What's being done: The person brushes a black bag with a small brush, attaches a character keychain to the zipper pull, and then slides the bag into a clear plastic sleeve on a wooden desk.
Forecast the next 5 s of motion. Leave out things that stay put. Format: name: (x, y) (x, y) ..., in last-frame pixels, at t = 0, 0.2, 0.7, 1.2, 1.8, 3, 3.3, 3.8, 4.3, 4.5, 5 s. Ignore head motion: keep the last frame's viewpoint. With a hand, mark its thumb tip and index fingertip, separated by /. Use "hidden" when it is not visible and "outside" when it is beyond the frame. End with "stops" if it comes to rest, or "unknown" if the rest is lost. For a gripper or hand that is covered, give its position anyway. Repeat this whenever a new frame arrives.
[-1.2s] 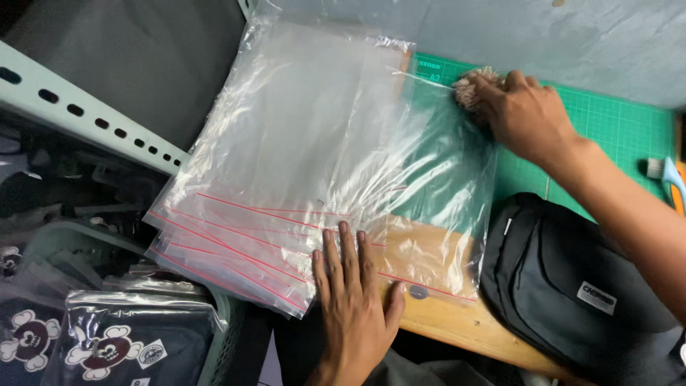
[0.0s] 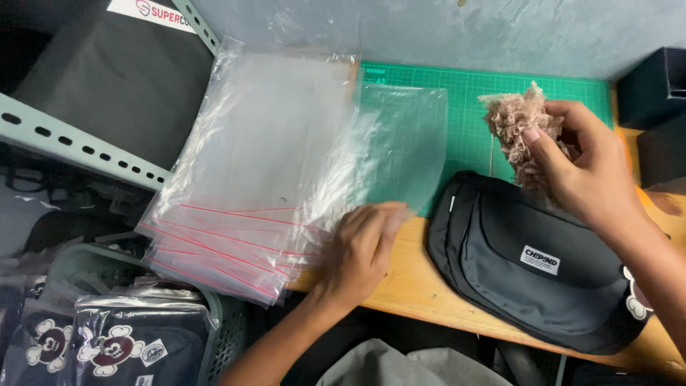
clear plastic zip sleeve: (377, 161) (412, 108) (316, 138) (366, 188) (366, 192) (349, 158) (352, 163) (355, 155) (355, 164) (357, 174) (350, 155)
beige shaggy duster cloth: (525, 137) (526, 145) (457, 174) (396, 179) (323, 134) (333, 214) (377, 146) (385, 220) (354, 81) (345, 99) (510, 87)
left hand: (395, 220)/(406, 214) (343, 150)/(373, 147) (312, 226)/(309, 205) (315, 270)/(282, 233) (343, 259)/(298, 219) (337, 231)/(290, 193) (350, 241)/(324, 197) (362, 237)/(337, 193) (371, 247)/(360, 201) (374, 251)/(359, 204) (390, 250)/(376, 208)
right hand: (529, 136)/(538, 115) (535, 137)/(541, 108) (464, 168)/(452, 144) (407, 185)/(395, 151) (325, 144)/(318, 124) (343, 215)/(329, 187) (401, 154)/(376, 125) (389, 248)/(372, 222) (354, 91)/(361, 78) (355, 108)/(351, 93) (520, 113)/(524, 89)

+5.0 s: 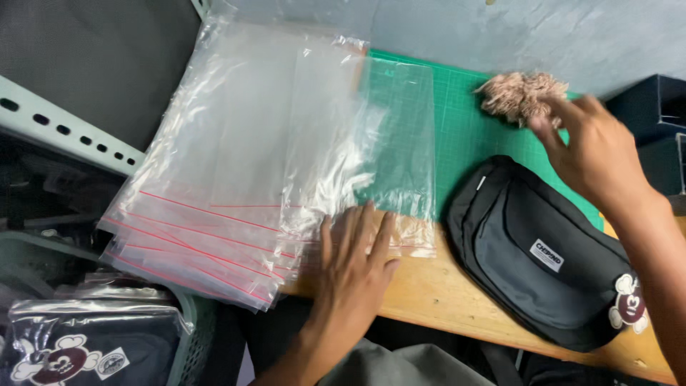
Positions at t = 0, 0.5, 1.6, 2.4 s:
clear plastic zip sleeve: (361, 153) (370, 162) (400, 133) (423, 133)
black bag with white label and character keychain: (539, 255) (587, 273) (589, 348) (581, 311)
left hand: (397, 258)/(388, 213) (380, 264)/(373, 261) (411, 193)/(410, 173) (410, 197)/(433, 185)
right hand: (533, 126)/(537, 102) (539, 208)/(549, 207) (461, 253)/(428, 214) (467, 240)/(442, 206)

